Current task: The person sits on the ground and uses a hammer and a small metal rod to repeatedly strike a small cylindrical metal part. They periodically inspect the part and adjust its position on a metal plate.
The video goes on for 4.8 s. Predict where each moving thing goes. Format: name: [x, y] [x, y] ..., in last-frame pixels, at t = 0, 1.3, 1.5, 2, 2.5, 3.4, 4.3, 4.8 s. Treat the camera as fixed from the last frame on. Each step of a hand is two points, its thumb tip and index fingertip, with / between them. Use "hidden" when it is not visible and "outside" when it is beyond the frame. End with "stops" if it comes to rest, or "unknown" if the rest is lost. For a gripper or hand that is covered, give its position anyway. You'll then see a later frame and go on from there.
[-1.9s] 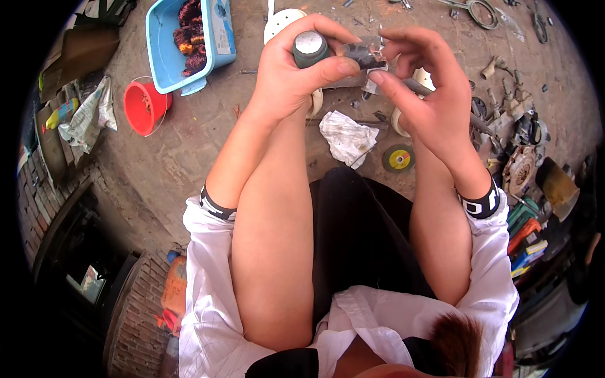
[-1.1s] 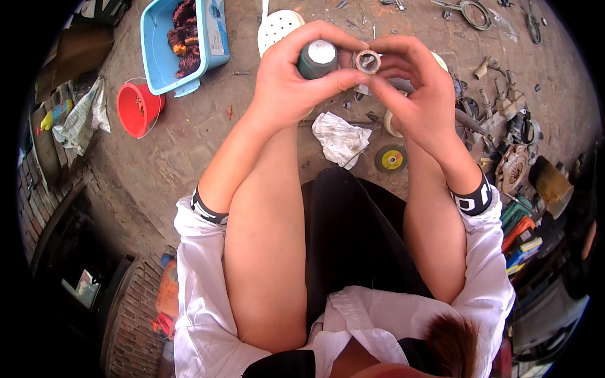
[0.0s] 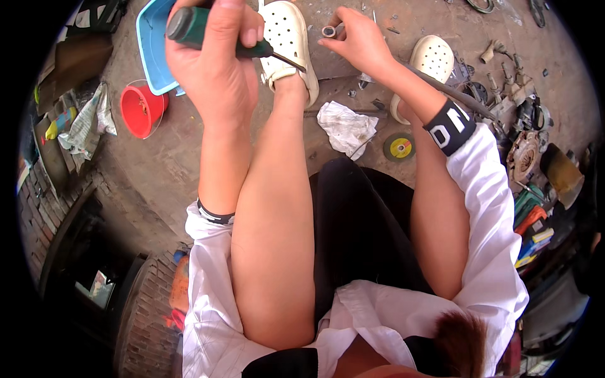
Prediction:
large green screwdriver with metal cap: [232, 40] [282, 40] [340, 5] [386, 44] [367, 75] [280, 69] [294, 26] [329, 25]
small cylindrical metal part: [330, 32] [326, 35] hidden hidden hidden [301, 43] hidden hidden
heavy steel hammer: [430, 80] [430, 80] hidden hidden hidden [384, 60] [406, 47] [523, 92]
left hand: [234, 1]/outside [249, 0]/outside [374, 21]/[360, 2] [395, 46]/[384, 38] [370, 80]/[368, 70] [301, 59]/[299, 52] [319, 22]/[317, 17] [340, 23]/[339, 13]
right hand: [326, 42]/[337, 28] [321, 46]/[326, 31] [331, 40]/[333, 20] [338, 48]/[337, 33] [333, 54]/[329, 46] [400, 76]/[410, 59] [424, 70]/[431, 70] [499, 136]/[476, 103]

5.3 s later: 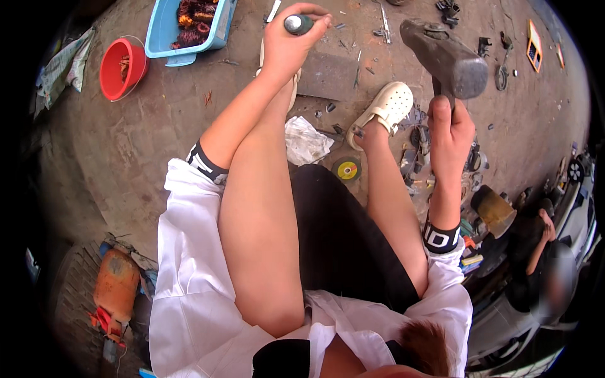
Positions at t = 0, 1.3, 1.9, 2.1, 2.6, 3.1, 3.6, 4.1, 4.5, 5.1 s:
large green screwdriver with metal cap: [299, 25] [278, 44] [309, 76] [313, 80] [320, 84] [323, 82] [322, 84] [320, 86] [318, 81] [317, 81]
small cylindrical metal part: hidden [354, 100] [356, 87] [352, 90] [357, 95] [358, 92] [354, 92] [351, 94] [353, 86] [351, 88]
heavy steel hammer: [444, 68] [357, 65] stops
left hand: [329, 21]/[324, 15] [303, 46]/[301, 38] [336, 92]/[342, 73] [337, 99]/[345, 79] [342, 103]/[343, 87] [345, 99]/[348, 79] [343, 100]/[350, 78] [342, 98]/[351, 80] [342, 99]/[346, 78] [342, 99]/[347, 77]
right hand: [433, 94]/[430, 109] [353, 113]/[351, 84] [350, 102]/[355, 76] [349, 103]/[355, 80] [349, 107]/[358, 85] [353, 101]/[357, 79] [354, 100]/[358, 80] [357, 102]/[356, 84] [351, 98]/[355, 75] [348, 98]/[356, 76]

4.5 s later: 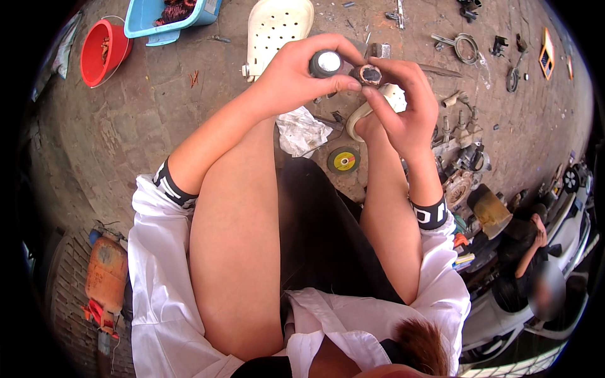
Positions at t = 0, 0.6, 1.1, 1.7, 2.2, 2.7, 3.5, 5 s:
large green screwdriver with metal cap: [326, 64] [325, 64] [328, 64] [326, 71] [341, 80] [340, 82] [334, 65] [308, 41]
small cylindrical metal part: [368, 75] [366, 76] [363, 72] [362, 80] [374, 85] [369, 88] [366, 70] [343, 40]
left hand: [354, 88]/[360, 64] [353, 89]/[362, 63] [348, 86]/[357, 60] [345, 90]/[355, 69] [360, 95]/[365, 74] [352, 92]/[361, 74] [358, 83]/[363, 59] [344, 56]/[340, 34]
right hand: [365, 88]/[373, 62] [361, 88]/[373, 63] [359, 87]/[373, 59] [358, 93]/[375, 69] [373, 88]/[381, 71] [367, 90]/[381, 78] [369, 85]/[376, 60] [365, 67]/[373, 58]

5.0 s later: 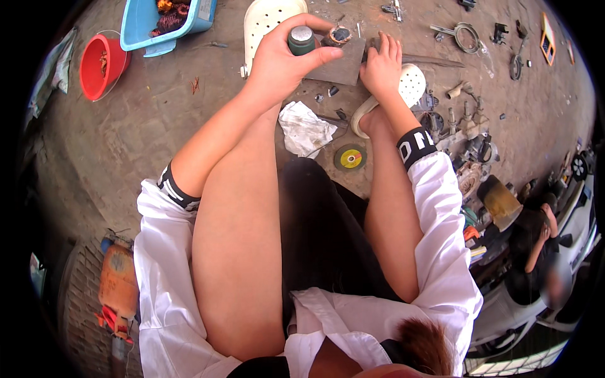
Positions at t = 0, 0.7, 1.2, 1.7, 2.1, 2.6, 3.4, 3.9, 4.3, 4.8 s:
large green screwdriver with metal cap: [302, 41] [289, 15] [288, 19] [289, 22] [285, 23] [198, 75] [172, 351] [169, 344] stops
small cylindrical metal part: [337, 37] [327, 7] [324, 16] [326, 18] [324, 18] [267, 42] [192, 356] [186, 347] [187, 346] [182, 343]
small thin dark-handled screwdriver: hidden hidden hidden [364, 54] [367, 49] [474, 79] [213, 372] [208, 362] [210, 360] [204, 355]
left hand: [339, 53]/[334, 31] [325, 26]/[315, 5] [322, 36]/[314, 12] [326, 37]/[318, 13] [319, 41]/[312, 17] [272, 76]/[250, 23] [205, 361]/[180, 352] [199, 351]/[176, 344] [201, 351]/[179, 343] [195, 346]/[174, 342]
right hand: [365, 62]/[372, 53] [366, 57]/[369, 47] [363, 53]/[363, 36] [358, 34]/[368, 32] [358, 30]/[368, 30] [490, 46]/[482, 47] outside/[213, 371] [220, 371]/[207, 357] [222, 369]/[207, 356] [216, 364]/[202, 350]

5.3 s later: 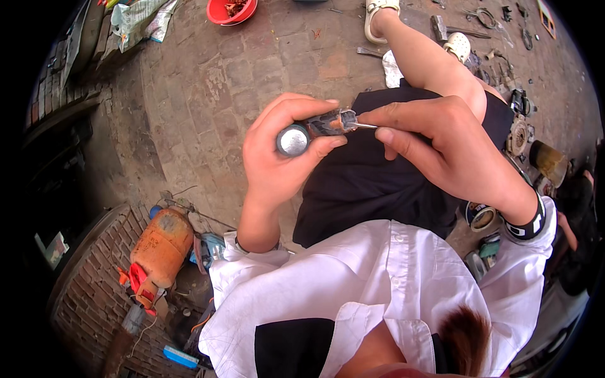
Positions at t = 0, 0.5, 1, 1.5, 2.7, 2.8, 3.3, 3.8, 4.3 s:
large green screwdriver with metal cap: [293, 141] [296, 139] [296, 139] [296, 138] [290, 132] [289, 132] [287, 133] [290, 138] [280, 134]
small cylindrical metal part: [334, 123] [333, 121] [325, 118] [318, 115] [320, 119] [320, 119] [318, 120] [318, 124] [313, 123]
small thin dark-handled screwdriver: [372, 127] [367, 127] [369, 125] [346, 117] [341, 120] [342, 120] [339, 119] [338, 125] [335, 116]
right hand: [387, 133]/[371, 121] [379, 137]/[379, 134] [381, 135]/[384, 133] [377, 134]/[376, 127] [350, 117]/[337, 117] [351, 116]/[339, 119] [349, 120]/[343, 124] [348, 126]/[342, 127] [343, 124]/[331, 122]

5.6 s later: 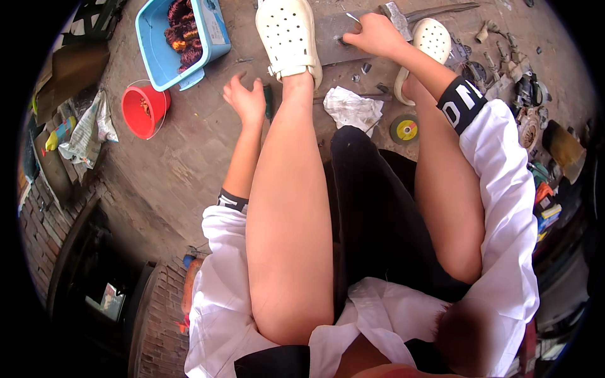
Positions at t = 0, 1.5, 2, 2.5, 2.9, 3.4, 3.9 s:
small thin dark-handled screwdriver: [356, 20] [334, 25] [351, 31] [370, 39] outside outside outside
left hand: [259, 80]/[244, 73] [297, 45]/[297, 34] [242, 16]/[236, 12] [278, 14]/[276, 7] outside [335, 9]/outside [336, 7]/outside
right hand: [349, 39]/[362, 43] [322, 36]/[323, 22] [318, 20]/[321, 6] [351, 23]/[347, 29] outside [346, 13]/outside [349, 9]/outside

